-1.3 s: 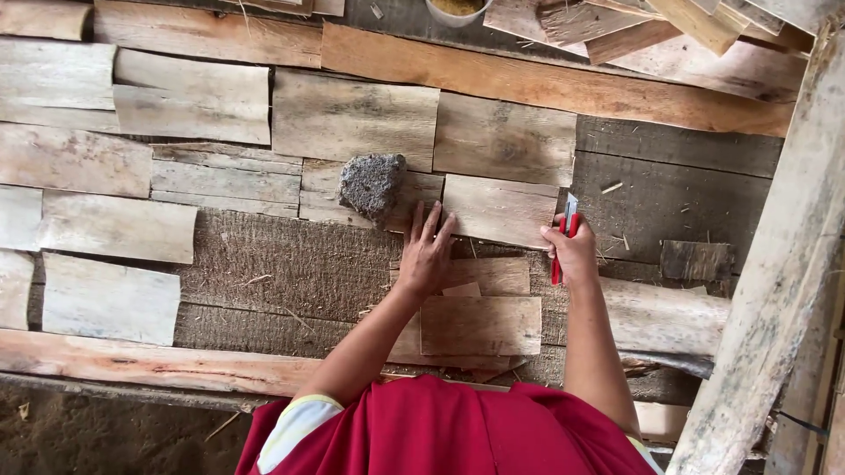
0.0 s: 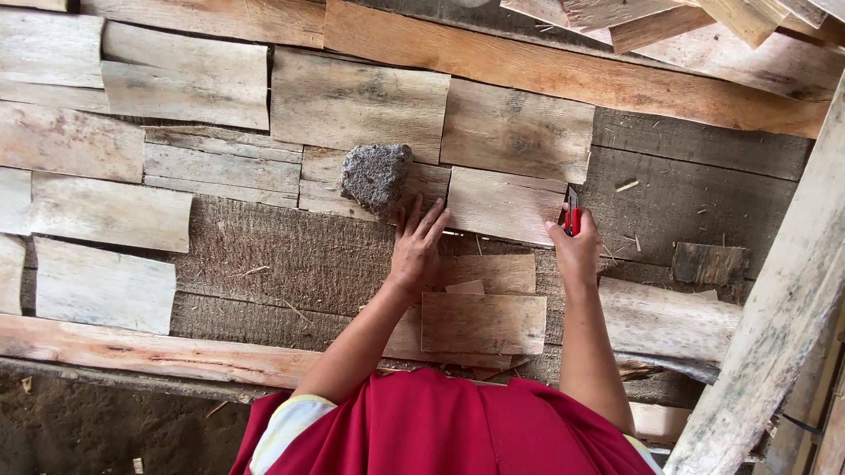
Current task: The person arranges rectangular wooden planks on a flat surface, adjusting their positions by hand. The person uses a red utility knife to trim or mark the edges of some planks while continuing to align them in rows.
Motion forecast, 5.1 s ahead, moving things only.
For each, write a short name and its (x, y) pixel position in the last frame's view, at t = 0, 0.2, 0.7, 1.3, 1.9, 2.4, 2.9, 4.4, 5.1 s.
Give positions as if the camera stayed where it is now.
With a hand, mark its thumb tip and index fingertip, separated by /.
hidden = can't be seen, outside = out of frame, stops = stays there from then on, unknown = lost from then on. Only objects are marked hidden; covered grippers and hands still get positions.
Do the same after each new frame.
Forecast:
red utility knife: (572, 218) (571, 218) (573, 218) (571, 216) (567, 219) (559, 270) (459, 336) (216, 255) (178, 233)
left hand: (430, 241)/(449, 211) (431, 242)/(453, 214) (431, 243)/(454, 215) (431, 242)/(455, 217) (432, 242)/(454, 217) (434, 294)/(452, 281) (412, 361)/(416, 353) (121, 312)/(101, 280) (95, 231)/(84, 204)
right hand: (553, 227)/(567, 209) (552, 227)/(566, 209) (551, 227)/(564, 209) (549, 229)/(563, 212) (547, 227)/(566, 211) (538, 269)/(545, 276) (445, 348)/(449, 337) (200, 270)/(217, 258) (154, 247)/(178, 214)

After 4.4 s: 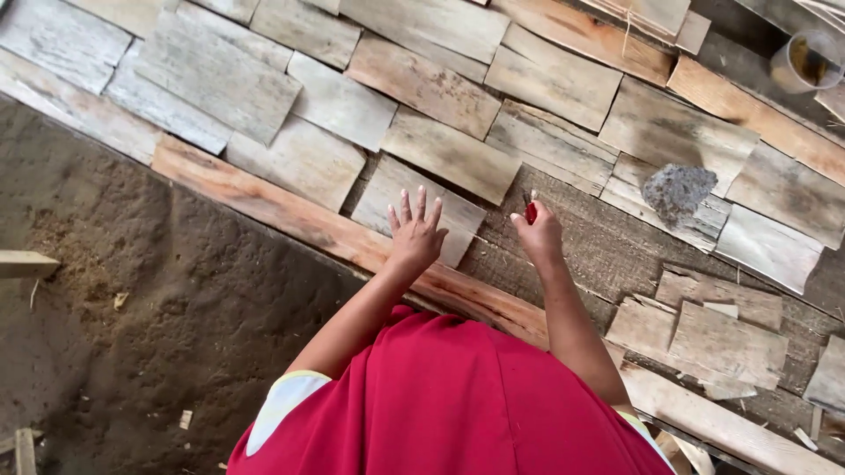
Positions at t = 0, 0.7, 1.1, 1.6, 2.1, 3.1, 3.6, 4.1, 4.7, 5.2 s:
red utility knife: (531, 211) (515, 184) (516, 186) (424, 187) (302, 139) (309, 129) (202, 100) (135, 48) (107, 39) outside
long gray-brown split plank: (218, 77) (218, 77) (218, 77) (218, 77) (218, 77) (227, 41) (87, 25) outside outside outside
long gray streaked plank: (62, 40) (62, 40) (62, 40) (62, 40) (62, 40) (62, 40) (62, 40) (62, 40) (62, 40) outside
left hand: (445, 233)/(438, 202) (433, 164)/(434, 141) (425, 158)/(429, 137) (337, 162)/(336, 151) (240, 146)/(231, 135) (204, 133)/(204, 124) (73, 55)/(84, 53) outside outside outside
right hand: (512, 220)/(523, 215) (488, 189)/(515, 170) (488, 183)/(519, 167) (408, 170)/(411, 167) (284, 118)/(299, 115) (301, 104)/(311, 104) (185, 75)/(194, 78) (123, 59)/(136, 52) (92, 42)/(102, 38) outside

